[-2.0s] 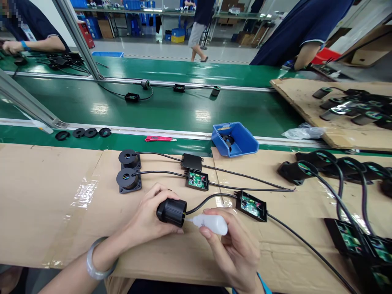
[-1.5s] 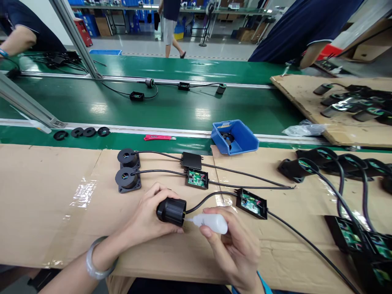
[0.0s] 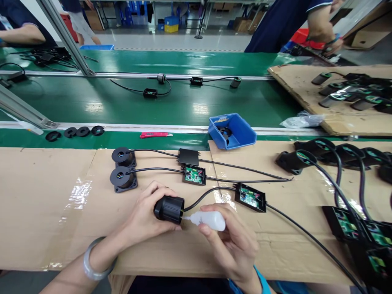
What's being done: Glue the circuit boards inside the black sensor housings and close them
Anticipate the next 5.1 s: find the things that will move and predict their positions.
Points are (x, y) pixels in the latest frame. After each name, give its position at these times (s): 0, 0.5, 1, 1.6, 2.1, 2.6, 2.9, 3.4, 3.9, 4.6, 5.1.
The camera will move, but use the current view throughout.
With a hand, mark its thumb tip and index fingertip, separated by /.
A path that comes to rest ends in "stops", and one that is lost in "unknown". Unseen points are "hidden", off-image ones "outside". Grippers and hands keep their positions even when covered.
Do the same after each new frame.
black sensor housing with cabled circuit box: (169, 209) (169, 209) (179, 217) (178, 221) (178, 221) (176, 216) (169, 199) (166, 195) (167, 194) (166, 196) (166, 200)
white glue bottle: (208, 220) (210, 220) (207, 222) (204, 225) (203, 226) (218, 214) (231, 159) (184, 132) (181, 130) stops
black round slotted cap: hidden hidden hidden hidden hidden hidden hidden hidden hidden (226, 120) (169, 233)
left hand: (181, 228)/(177, 198) (180, 227)/(176, 199) (185, 239)/(183, 204) (182, 261)/(182, 209) (182, 261)/(183, 209) (183, 243)/(180, 203) (177, 215)/(173, 191) (169, 204)/(169, 188) (171, 207)/(172, 182) (173, 208)/(171, 181) (166, 235)/(179, 217)

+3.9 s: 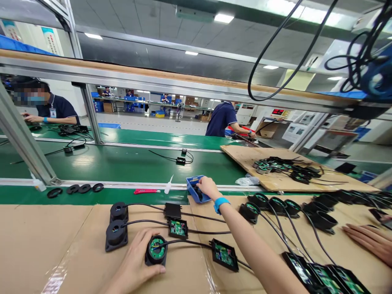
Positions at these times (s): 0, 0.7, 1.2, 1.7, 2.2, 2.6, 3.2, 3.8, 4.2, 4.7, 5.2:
black sensor housing with cabled circuit box: (157, 250) (156, 250) (157, 247) (160, 260) (164, 253) (164, 250) (164, 251) (161, 255) (160, 255) (160, 257) (158, 254)
black round slotted cap: hidden (199, 182) (159, 280) (147, 252) (160, 254) (162, 253) (162, 255) (158, 257) (159, 258) (158, 261) (157, 256)
left hand: (160, 268)/(161, 236) (162, 266)/(161, 234) (156, 288)/(168, 255) (154, 253)/(153, 242) (161, 271)/(167, 257) (164, 266)/(169, 260) (169, 266)/(166, 268) (163, 286)/(164, 275) (159, 277)/(164, 275) (158, 269)/(166, 267) (158, 277)/(163, 272)
right hand: (192, 180)/(194, 179) (196, 178)/(198, 180) (158, 271)/(166, 264) (168, 265)/(170, 256) (177, 257)/(172, 255) (181, 253)/(174, 256) (181, 255)/(175, 257) (174, 269)/(166, 265) (169, 258)/(164, 272) (183, 260)/(177, 257) (175, 259)/(162, 267)

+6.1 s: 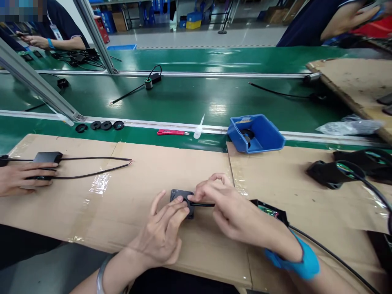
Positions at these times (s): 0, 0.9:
left hand: (174, 227)/(189, 209) (189, 211)/(191, 214)
right hand: (217, 208)/(196, 206) (220, 206)/(210, 206)

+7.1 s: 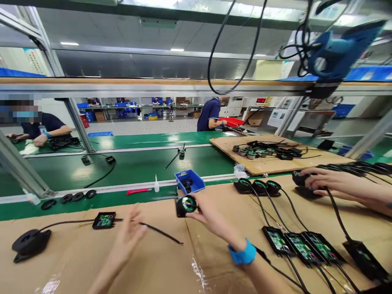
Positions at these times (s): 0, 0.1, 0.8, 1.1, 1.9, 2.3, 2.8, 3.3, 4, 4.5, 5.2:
white glue bottle: (157, 185) (157, 185) (157, 185) (157, 185) (164, 205) (171, 205) (165, 203) (159, 206) (155, 209) stops
black sensor housing with cabled circuit box: (187, 206) (164, 215) (130, 224) (132, 236) (136, 222) (139, 226) stops
left hand: (145, 221)/(140, 205) (158, 216)/(152, 202) (132, 211)/(136, 213) (135, 217)/(140, 226) (142, 230)/(139, 211) (145, 234)/(142, 212) stops
right hand: (186, 213)/(185, 198) (165, 223)/(163, 206) (189, 220)/(188, 206) (168, 213)/(168, 205) (163, 200)/(165, 201) (168, 204)/(167, 202) (158, 201)/(161, 204) (151, 207)/(154, 207) (148, 211)/(150, 212) stops

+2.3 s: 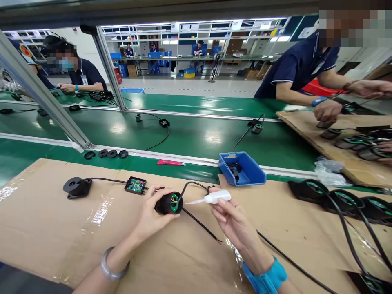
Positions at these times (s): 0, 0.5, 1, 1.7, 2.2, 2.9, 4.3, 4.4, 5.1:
white glue bottle: (216, 197) (210, 193) (202, 196) (196, 199) (196, 200) (196, 201) (208, 201) (208, 199) (185, 203)
left hand: (175, 212)/(175, 191) (176, 211)/(176, 192) (175, 210)/(176, 192) (175, 210)/(177, 193) (174, 210)/(176, 192) (175, 210)/(176, 192) (178, 213)/(172, 193) (182, 216)/(173, 195) (185, 224)/(172, 202)
right hand: (216, 198)/(211, 191) (204, 192)/(203, 192) (192, 196)/(194, 195) (187, 200)/(191, 203) (189, 199)/(190, 202) (189, 200)/(189, 201) (203, 197)/(202, 197) (204, 197)/(202, 194) (179, 201)/(178, 201)

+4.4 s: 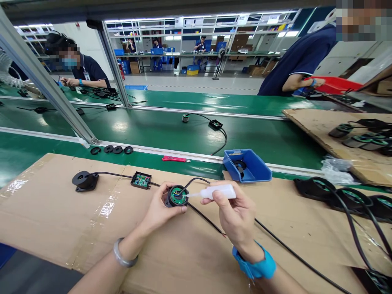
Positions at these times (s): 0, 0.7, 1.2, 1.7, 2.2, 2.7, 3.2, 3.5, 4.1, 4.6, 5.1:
white glue bottle: (218, 192) (194, 196) (196, 196) (237, 172) (203, 157) (201, 153) (200, 158) stops
black sensor housing with cabled circuit box: (176, 197) (181, 203) (181, 202) (176, 199) (171, 214) (172, 214) (171, 214) (171, 214) (175, 225) (174, 220) (176, 227)
black round slotted cap: hidden hidden hidden hidden hidden hidden hidden hidden (181, 223) (161, 208) (164, 224)
left hand: (188, 209)/(179, 190) (192, 217)/(178, 197) (192, 217)/(178, 197) (187, 213)/(173, 193) (175, 224)/(173, 204) (174, 223)/(173, 203) (175, 220)/(171, 202) (175, 221)/(170, 201) (178, 238)/(175, 203) (166, 205)/(164, 197) (171, 235)/(166, 210)
right hand: (213, 190)/(210, 188) (187, 195)/(186, 194) (189, 195)/(189, 198) (230, 168)/(225, 166) (197, 153)/(198, 154) (195, 153)/(197, 152) (198, 159)/(202, 153) (231, 160)/(235, 157) (189, 232)/(180, 215) (178, 229)/(185, 209) (187, 230)/(188, 216)

